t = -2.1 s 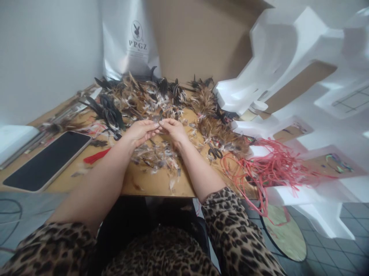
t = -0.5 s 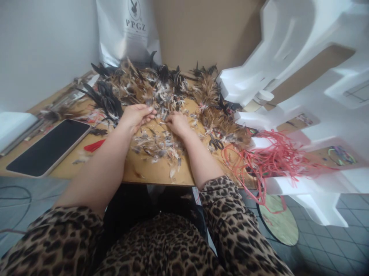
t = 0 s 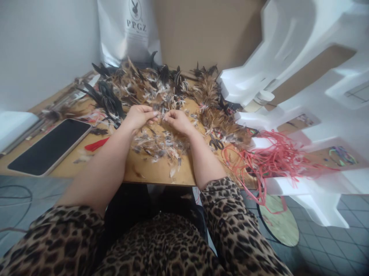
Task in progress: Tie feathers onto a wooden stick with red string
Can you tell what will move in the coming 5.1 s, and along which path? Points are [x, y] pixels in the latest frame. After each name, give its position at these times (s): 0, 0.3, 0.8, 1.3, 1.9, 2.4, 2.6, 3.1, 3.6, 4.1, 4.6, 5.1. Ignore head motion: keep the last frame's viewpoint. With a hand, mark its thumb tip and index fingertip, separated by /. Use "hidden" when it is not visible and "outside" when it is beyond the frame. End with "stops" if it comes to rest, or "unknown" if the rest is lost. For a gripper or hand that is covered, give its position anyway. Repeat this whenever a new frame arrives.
small bunch of brown feathers: [156, 107] [157, 105] [156, 105] [159, 106] [158, 107] [158, 108] [158, 108] [149, 102] [150, 102] [159, 108] stops
left hand: [159, 113]/[157, 114] [158, 112]/[155, 113] [159, 111]/[158, 111] [161, 112]/[161, 112] [160, 114]/[161, 114] [161, 115]/[161, 114] [160, 115]/[160, 115] [152, 107]/[152, 108] [155, 109]/[154, 108] [160, 115]/[160, 115] [162, 117]/[161, 117] [163, 119]/[161, 119]
right hand: [165, 119]/[165, 121] [162, 115]/[163, 118] [161, 111]/[162, 115] [161, 110]/[162, 113] [161, 105]/[164, 109] [160, 107]/[163, 110] [162, 104]/[164, 108] [184, 113]/[184, 116] [179, 121]/[180, 123] [161, 110]/[169, 115] [161, 113]/[165, 116] [159, 110]/[165, 115]

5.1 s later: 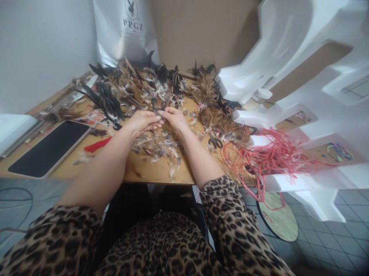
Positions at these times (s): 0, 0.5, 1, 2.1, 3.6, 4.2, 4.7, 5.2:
small bunch of brown feathers: [156, 108] [154, 106] [153, 106] [152, 104] [149, 102] [155, 106] [160, 109] [159, 106]
left hand: [162, 119]/[160, 119] [158, 114]/[156, 113] [155, 112]/[154, 114] [154, 109]/[152, 112] [151, 107]/[150, 110] [156, 112]/[154, 114] [156, 115]/[156, 115] [161, 114]/[158, 116]
right hand: [157, 110]/[164, 115] [156, 119]/[155, 110] [168, 112]/[172, 105] [172, 104]/[175, 110] [172, 123]/[172, 125] [169, 122]/[165, 122] [168, 114]/[164, 114] [165, 108]/[166, 115]

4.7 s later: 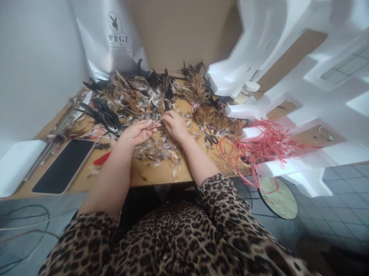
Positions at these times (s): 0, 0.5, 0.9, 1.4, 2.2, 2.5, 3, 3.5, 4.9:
right hand: [163, 120]/[160, 120] [160, 116]/[162, 122] [160, 119]/[162, 121] [158, 119]/[161, 121] [170, 134]/[166, 132] [170, 130]/[166, 131] [170, 133]/[167, 134] [168, 128]/[167, 128] [159, 126]/[161, 126]

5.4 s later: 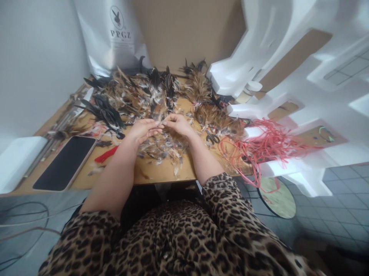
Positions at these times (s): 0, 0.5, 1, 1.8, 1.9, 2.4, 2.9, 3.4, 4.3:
small bunch of brown feathers: [160, 117] [156, 114] [150, 108] [152, 107] [153, 108] [142, 102] [153, 107] [161, 110] [160, 113]
left hand: [160, 123]/[159, 124] [159, 120]/[157, 123] [152, 115]/[151, 117] [154, 115]/[151, 119] [155, 116]/[152, 118] [147, 110]/[146, 112] [156, 115]/[154, 117] [162, 122]/[161, 124] [160, 122]/[160, 122]
right hand: [163, 123]/[165, 123] [169, 121]/[169, 122] [164, 127]/[162, 124] [165, 126]/[167, 127] [164, 127]/[166, 128] [160, 117]/[162, 119] [163, 113]/[167, 119] [161, 117]/[168, 122] [161, 119]/[165, 120]

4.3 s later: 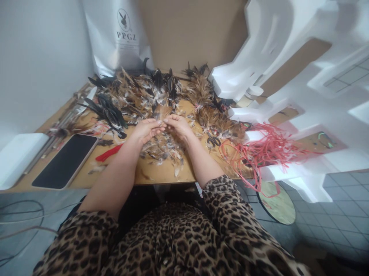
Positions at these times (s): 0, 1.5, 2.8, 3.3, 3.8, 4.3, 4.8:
small bunch of brown feathers: [163, 114] [158, 111] [154, 106] [162, 110] [153, 107] stops
left hand: [162, 122]/[162, 123] [159, 118]/[157, 121] [155, 116]/[153, 119] [161, 120]/[161, 121] [153, 116]/[154, 115] stops
right hand: [164, 120]/[167, 121] [172, 127]/[172, 127] [172, 122]/[170, 123] [168, 118]/[170, 119] [162, 123]/[162, 118] [159, 120]/[161, 120] [160, 122]/[160, 123]

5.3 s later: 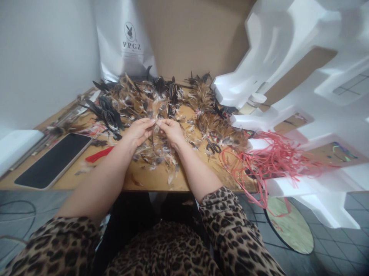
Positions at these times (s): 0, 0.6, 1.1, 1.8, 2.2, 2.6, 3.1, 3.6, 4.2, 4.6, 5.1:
small bunch of brown feathers: [156, 111] [154, 109] [149, 108] [159, 111] [156, 110] [159, 113] [160, 114] [153, 112] [154, 113] [151, 110] [152, 110]
right hand: [155, 121]/[158, 125] [163, 118]/[164, 119] [159, 123]/[155, 120] [154, 126]/[160, 130] [158, 123]/[159, 125] [161, 118]/[161, 120] [160, 120]/[159, 121] [156, 128]/[155, 119] [163, 127]/[163, 125] [175, 133]/[172, 133] [175, 132]/[174, 135]

